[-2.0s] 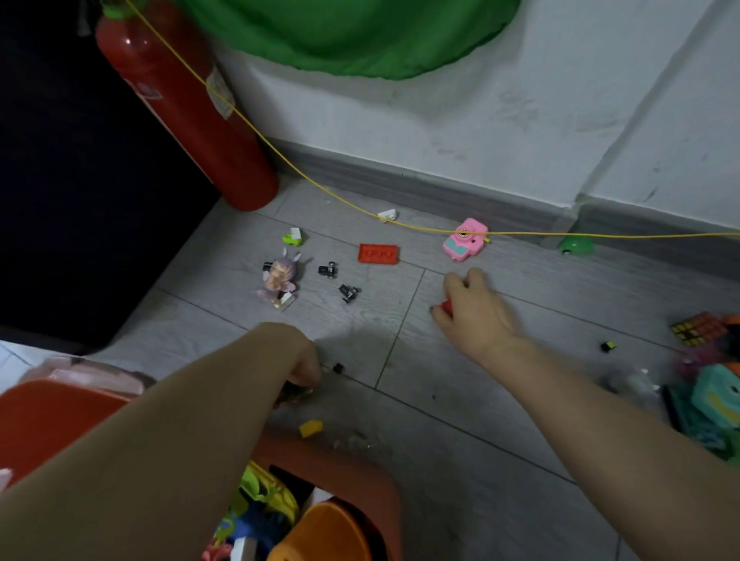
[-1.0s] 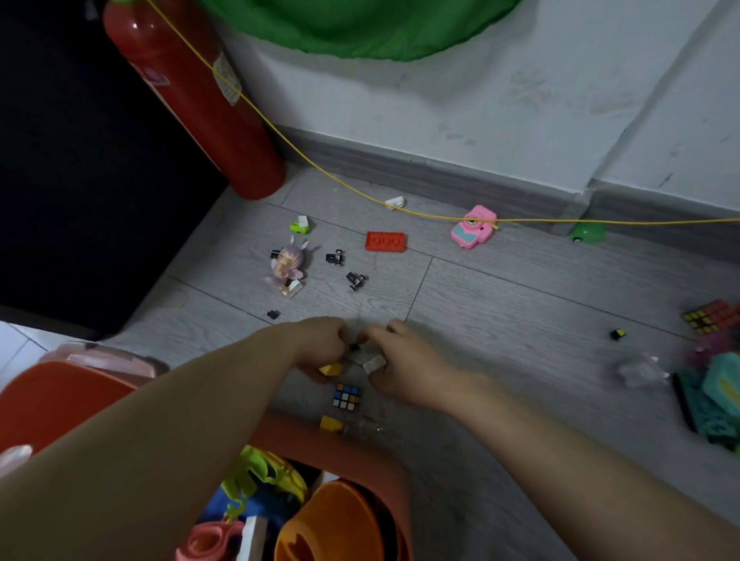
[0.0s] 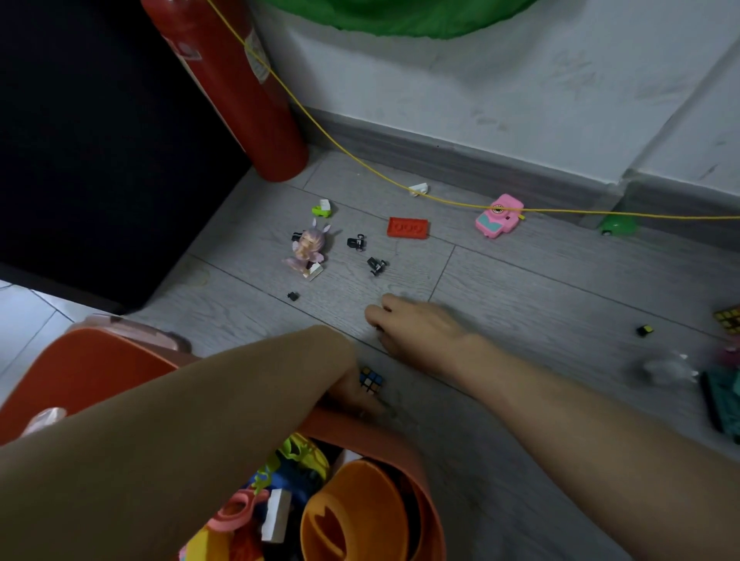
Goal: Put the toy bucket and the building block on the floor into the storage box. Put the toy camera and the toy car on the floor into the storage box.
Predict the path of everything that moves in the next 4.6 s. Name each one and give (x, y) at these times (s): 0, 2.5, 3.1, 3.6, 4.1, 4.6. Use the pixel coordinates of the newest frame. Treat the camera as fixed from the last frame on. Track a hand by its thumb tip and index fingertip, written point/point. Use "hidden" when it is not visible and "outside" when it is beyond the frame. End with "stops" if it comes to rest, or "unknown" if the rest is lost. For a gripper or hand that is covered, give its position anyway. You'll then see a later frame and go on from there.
small puzzle cube with blue and white tiles: (370, 379) (218, 471) stops
teal toy camera with yellow trim: outside outside outside outside outside (713, 392)
dark teal toy vehicle: (724, 403) (724, 403) (724, 403) (724, 403) (682, 437) (640, 470)
left hand: (387, 403)/(338, 383) (290, 338)/(296, 326) (722, 472)/outside outside/(728, 337) outside (722, 421)/(720, 362)
right hand: (384, 327)/(376, 319) (294, 363)/(272, 365) outside outside outside outside

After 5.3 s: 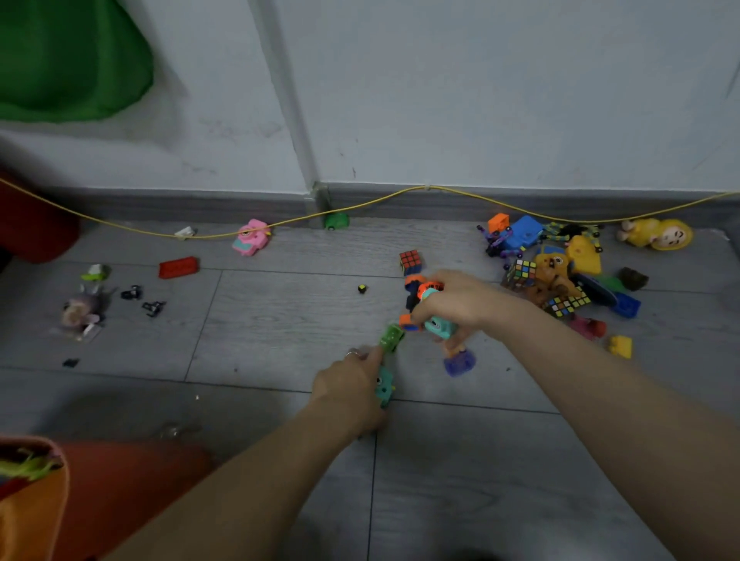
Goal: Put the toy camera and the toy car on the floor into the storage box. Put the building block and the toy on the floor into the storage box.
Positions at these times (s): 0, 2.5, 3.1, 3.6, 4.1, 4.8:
teal toy camera with yellow trim: (383, 385) outside hidden hidden hidden hidden
teal toy camera: (438, 325) outside hidden hidden hidden hidden
orange monster truck: (419, 296) outside hidden hidden hidden hidden
translucent orange block: (453, 347) (453, 347) (460, 391) hidden hidden hidden
white brick: (522, 321) (522, 321) (522, 321) (522, 321) (522, 321) (538, 311)
translucent pink toy: (589, 327) (589, 327) (589, 327) (589, 327) (589, 327) (567, 332)
left hand: (382, 411)/(377, 357) outside (398, 363)/(390, 322) (459, 326)/(446, 319) (489, 317)/(486, 291) (534, 342)/(525, 283)
right hand: (414, 322)/(420, 305) (44, 381)/(54, 350) (442, 396)/(456, 375) (575, 314)/(591, 305) (585, 332)/(592, 314) (558, 342)/(568, 335)

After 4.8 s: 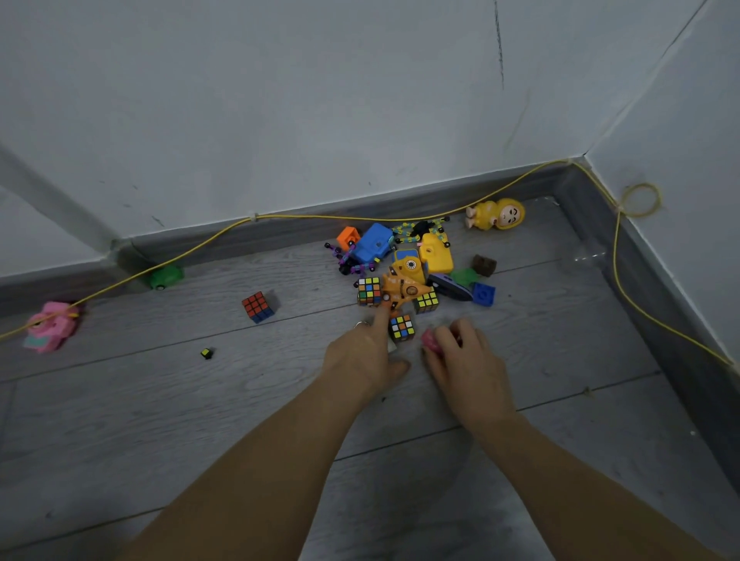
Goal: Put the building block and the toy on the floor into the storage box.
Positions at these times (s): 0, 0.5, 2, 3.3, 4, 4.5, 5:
white brick: (399, 328) (406, 318) (356, 291) (359, 317) (52, 288) hidden hidden
chunky yellow block: hidden hidden hidden (403, 327) (133, 342) hidden hidden
translucent pink toy: (431, 341) (477, 290) (454, 318) hidden hidden hidden hidden
blue block: (483, 294) hidden hidden hidden (205, 248) hidden hidden
puzzle cube: (401, 327) (418, 331) hidden hidden hidden hidden hidden
puzzle cube with yellow face: (425, 301) (425, 301) (425, 301) hidden hidden hidden outside
left hand: (405, 358)/(386, 297) (419, 319)/(400, 305) (358, 294)/(350, 291) (364, 317)/(357, 329) (67, 303)/(83, 337) unknown
right hand: (427, 353)/(436, 342) (470, 299)/(477, 293) (466, 307)/(471, 295) (408, 307)/(404, 297) (183, 284)/(155, 261) unknown

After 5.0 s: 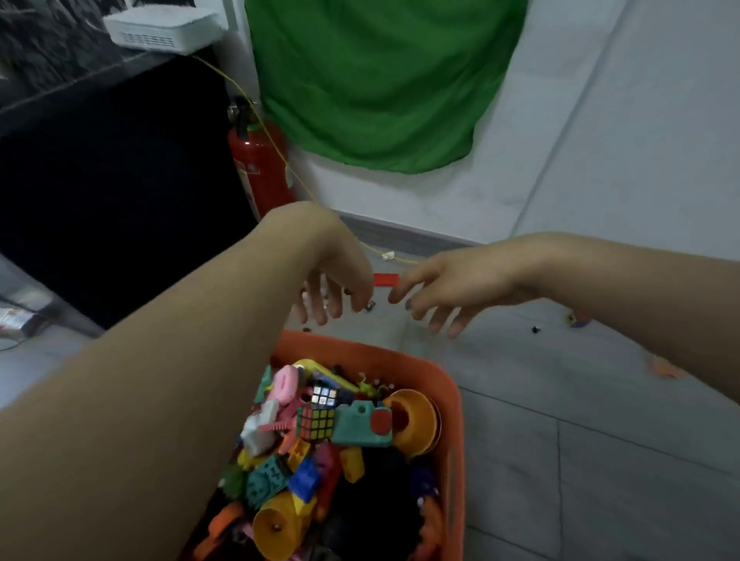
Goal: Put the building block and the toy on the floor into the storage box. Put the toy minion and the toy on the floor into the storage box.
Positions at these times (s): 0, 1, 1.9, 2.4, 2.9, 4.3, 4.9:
multicolour puzzle cube: (662, 345) (662, 345) (671, 351) (677, 354) hidden hidden hidden
orange toy tiger: (690, 360) (690, 360) (690, 360) (690, 360) (709, 364) hidden (663, 308)
purple toy car: outside outside (715, 389) outside outside outside outside
dark brown block: outside outside outside outside outside outside (710, 338)
yellow and blue minion toy camera: (703, 341) (703, 341) (703, 341) (703, 341) (703, 341) (734, 356) (705, 358)
left hand: (357, 303)/(346, 306) (648, 395)/(639, 356) (688, 383)/(680, 355) (683, 360)/(690, 347) (726, 370)/(713, 347) (734, 370)/(711, 356) (687, 323)/(682, 317)
right hand: (407, 309)/(391, 303) (721, 411)/(733, 378) (724, 377)/outside outside outside outside (729, 318)/(732, 293)

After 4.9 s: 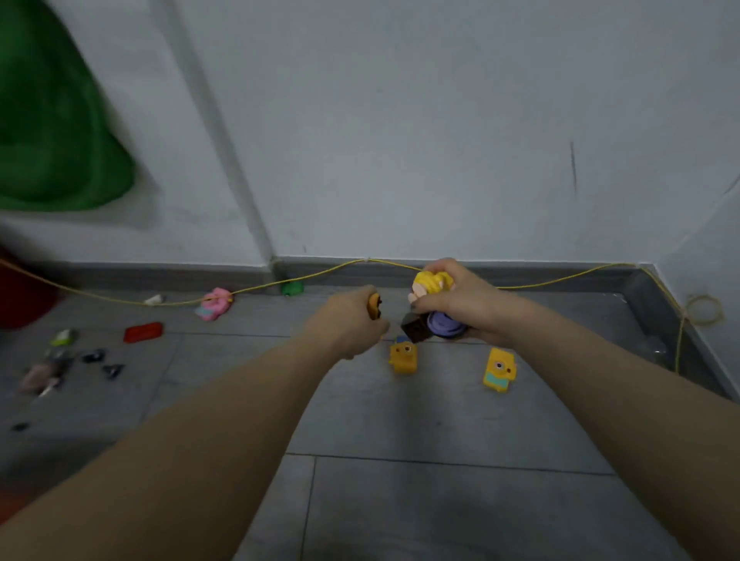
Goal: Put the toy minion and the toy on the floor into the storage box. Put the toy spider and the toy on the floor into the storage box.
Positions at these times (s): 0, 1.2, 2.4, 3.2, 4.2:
orange toy tiger: (373, 305) outside stops
purple toy car: (446, 324) outside stops
yellow hooded doll: (430, 285) outside stops
dark brown block: (416, 327) outside stops
yellow and blue minion toy camera: (402, 355) hidden (406, 346) (501, 365) (442, 328)
yellow toy camera: (499, 369) (499, 369) (499, 369) hidden (442, 346)
clear plastic ball: (642, 350) (642, 350) (642, 350) hidden (502, 343)
left hand: (385, 319)/(372, 316) outside (439, 383)/(416, 340) (504, 371)/(493, 344) (452, 348)/(437, 312)
right hand: (410, 306)/(419, 276) outside (593, 372)/(601, 338) (558, 315)/(558, 322) (483, 314)/(486, 316)

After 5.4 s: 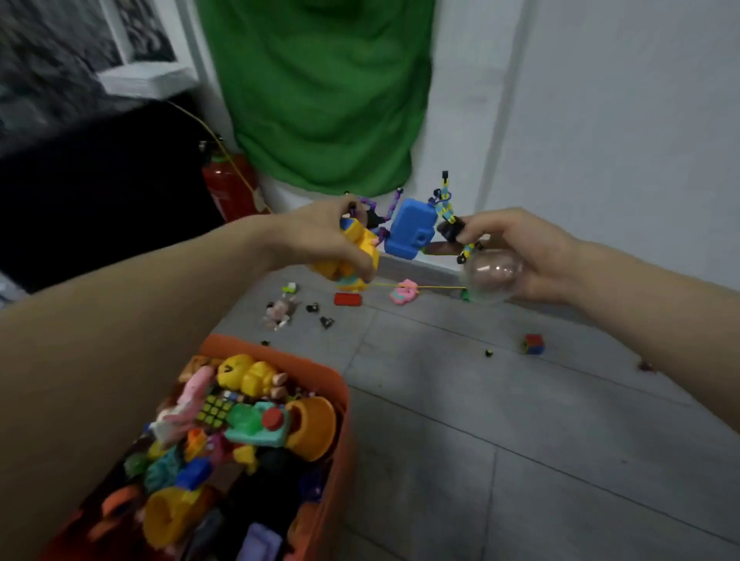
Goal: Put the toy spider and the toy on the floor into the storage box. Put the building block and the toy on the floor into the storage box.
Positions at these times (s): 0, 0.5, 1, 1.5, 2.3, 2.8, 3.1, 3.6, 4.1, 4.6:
blue toy camera: (410, 228) (21, 451) (21, 451) hidden hidden hidden hidden hidden hidden hidden
yellow-green toy spider: (452, 226) (225, 419) (239, 496) hidden hidden hidden hidden hidden hidden hidden
clear plastic ball: (493, 275) (238, 491) (238, 491) hidden hidden hidden hidden hidden hidden hidden
orange building block: (633, 333) (633, 333) (633, 333) (633, 333) (634, 330) (598, 327) (537, 303) (475, 299) (469, 318) (365, 254)
small black toy piece: hidden hidden hidden (637, 355) hidden hidden (550, 307) (506, 296) (450, 282) (375, 263)
green toy car: (468, 294) (468, 294) (468, 294) (468, 294) (468, 294) (468, 294) (468, 294) (465, 295) (456, 323) (347, 250)
pink toy camera: (405, 291) (405, 291) (405, 291) (405, 291) (405, 291) (405, 291) (405, 291) (397, 282) (410, 303) (324, 270)
right hand: (456, 244)/(440, 231) (221, 445)/(199, 398) (367, 325)/(355, 314) (573, 376)/(585, 348) (632, 339)/(638, 331) (588, 332)/(597, 330) (533, 299)/(529, 302) (466, 296)/(465, 286) (449, 319)/(464, 326) (344, 230)/(346, 247)

